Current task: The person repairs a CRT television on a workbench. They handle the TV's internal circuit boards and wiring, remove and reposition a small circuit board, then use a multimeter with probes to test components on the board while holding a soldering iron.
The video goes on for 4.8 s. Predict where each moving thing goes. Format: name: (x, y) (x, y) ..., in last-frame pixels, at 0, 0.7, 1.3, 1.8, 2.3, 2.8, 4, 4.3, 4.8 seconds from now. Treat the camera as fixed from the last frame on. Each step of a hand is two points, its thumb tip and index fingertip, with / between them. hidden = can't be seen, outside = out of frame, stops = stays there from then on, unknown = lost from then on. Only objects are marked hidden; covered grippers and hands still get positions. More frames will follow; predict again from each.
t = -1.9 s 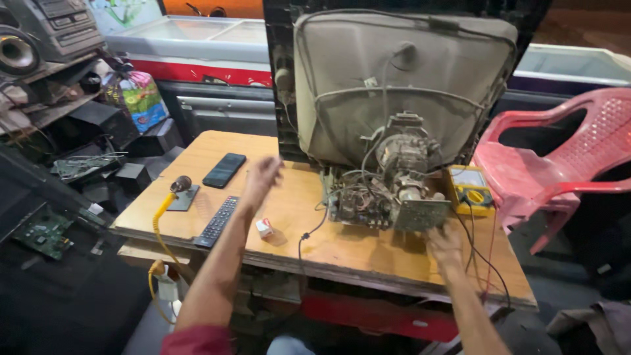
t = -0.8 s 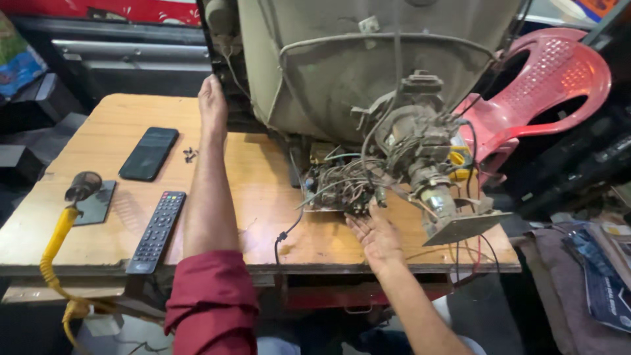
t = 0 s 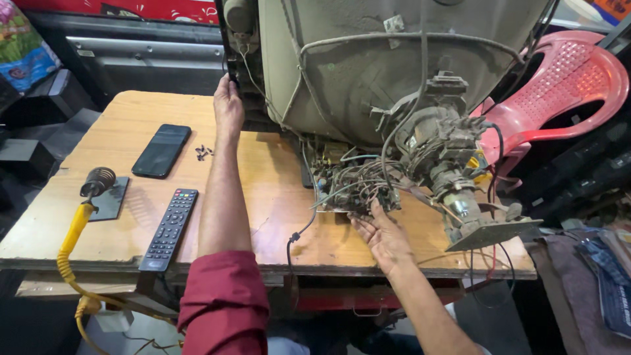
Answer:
left hand: (232, 73)/(236, 63) (234, 82)/(232, 73) (330, 211)/(315, 191) (314, 206)/(295, 189) (314, 210)/(294, 194) (315, 212)/(297, 195) (312, 214)/(295, 197) stops
right hand: (376, 204)/(368, 204) (372, 197)/(363, 197) (369, 188)/(364, 188) (415, 154)/(413, 160) (396, 150)/(395, 152) (395, 143)/(392, 141) (386, 144)/(389, 147) (388, 148)/(387, 147) (384, 147)/(384, 141)

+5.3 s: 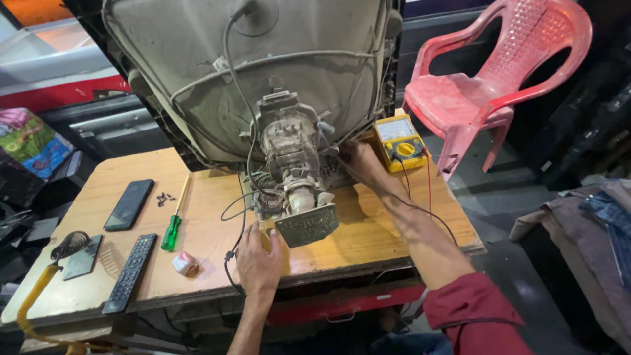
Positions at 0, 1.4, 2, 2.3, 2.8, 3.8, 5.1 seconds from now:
yellow multimeter: (400, 143) (400, 143) (394, 143) (389, 151) (388, 166) (388, 166) hidden
left hand: (274, 233)/(255, 223) (271, 230)/(256, 221) (269, 229)/(256, 219) (270, 230)/(259, 219) (272, 229)/(259, 219) (274, 227)/(271, 222) (335, 213)/(338, 200)
right hand: (336, 153)/(338, 149) (446, 152)/(459, 142) (398, 150)/(413, 138) (403, 160)/(409, 157) (450, 139)/(445, 134) (395, 132)/(395, 125) (357, 150)/(354, 152)

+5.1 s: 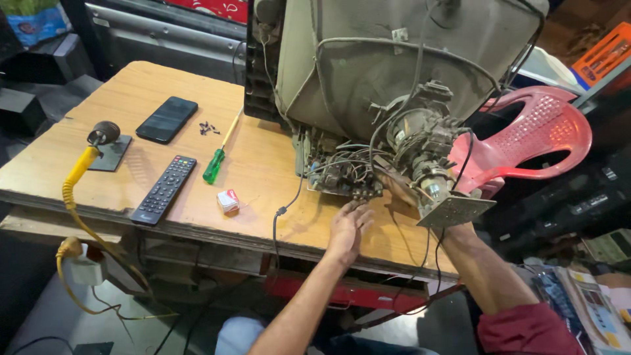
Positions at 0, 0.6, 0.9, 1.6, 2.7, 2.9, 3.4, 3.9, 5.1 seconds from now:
left hand: (354, 210)/(359, 199) (356, 209)/(358, 200) (356, 209)/(358, 199) (357, 210)/(357, 201) (370, 225)/(371, 214) (372, 227)/(373, 215) (377, 222)/(376, 211) (373, 221)/(370, 212) (353, 222)/(355, 210)
right hand: (402, 162)/(392, 163) (396, 163)/(388, 162) (397, 160)/(390, 157) (400, 160)/(395, 155) (400, 185)/(398, 176) (401, 187)/(401, 178) (406, 217)/(398, 194) (404, 191)/(399, 182) (423, 179)/(420, 170)

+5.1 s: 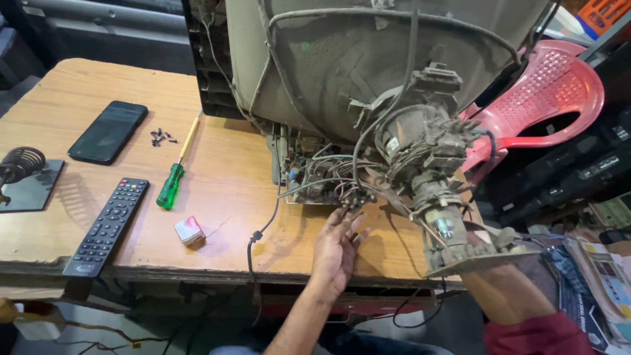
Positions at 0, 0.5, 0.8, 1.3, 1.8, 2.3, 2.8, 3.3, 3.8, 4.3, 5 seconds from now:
left hand: (347, 219)/(349, 204) (351, 221)/(353, 206) (352, 221)/(352, 204) (354, 220)/(353, 203) (354, 220)/(352, 204) (339, 205)/(340, 196) (327, 197)/(333, 191) (343, 228)/(347, 237) (335, 227)/(340, 245) (327, 234)/(329, 224) (347, 246)/(345, 239)
right hand: (423, 162)/(419, 150) (431, 171)/(425, 159) (406, 161)/(400, 151) (388, 165)/(382, 156) (386, 165)/(378, 158) (387, 160)/(377, 154) (423, 195)/(417, 189) (405, 258)/(397, 248) (396, 247)/(384, 243) (408, 239)/(401, 230) (431, 237)/(425, 230)

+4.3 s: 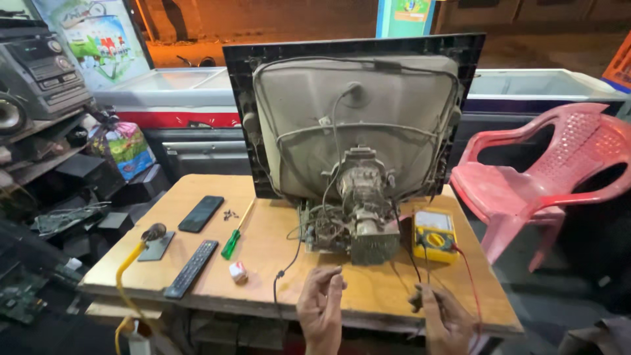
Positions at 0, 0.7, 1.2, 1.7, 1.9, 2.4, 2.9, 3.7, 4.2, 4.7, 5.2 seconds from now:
small green circuit board: (375, 248) (375, 248) (375, 248) (372, 247) (371, 244) (370, 235) (375, 229) (369, 231) (371, 238) stops
left hand: (338, 277)/(340, 269) (357, 289)/(353, 281) (351, 266)/(353, 260) (346, 244)/(352, 239) (344, 236)/(349, 233) (343, 222)/(346, 223) (348, 217)/(351, 217) (345, 203)/(350, 209) (346, 208)/(349, 214) (345, 213)/(348, 219) (344, 217)/(347, 222)
right hand: (428, 294)/(420, 286) (443, 288)/(435, 281) (415, 249)/(412, 244) (403, 224)/(399, 224) (398, 218)/(394, 219) (391, 204)/(389, 208) (392, 198)/(392, 199) (384, 182)/(390, 186) (387, 191)/(391, 197) (387, 197)/(394, 204) (387, 197)/(392, 206)

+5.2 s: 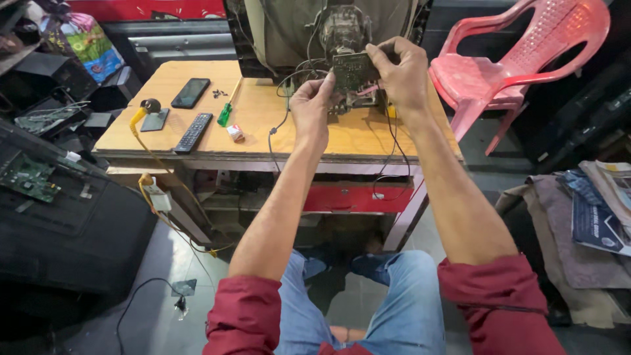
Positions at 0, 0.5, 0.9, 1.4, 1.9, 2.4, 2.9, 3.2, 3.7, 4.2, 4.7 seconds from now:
small green circuit board: (355, 71) (353, 69) (353, 71) (354, 76) (356, 126) (355, 148) (358, 151) (359, 151) (363, 146) (357, 134) (361, 130)
left hand: (330, 73)/(333, 79) (329, 71)/(332, 77) (329, 73)/(332, 79) (331, 83)/(334, 90) (339, 133)/(339, 131) (345, 159)/(332, 136) (349, 164)/(335, 135) (349, 164)/(335, 134) (344, 158)/(337, 135) (334, 131)/(340, 127) (340, 117)/(344, 120)
right hand: (369, 47)/(373, 57) (369, 48)/(373, 60) (366, 47)/(371, 57) (369, 52)/(372, 59) (374, 129)/(373, 131) (371, 158)/(376, 148) (374, 162)/(381, 150) (374, 161)/(382, 149) (383, 147)/(382, 142) (382, 130)/(378, 131) (386, 130)/(379, 122)

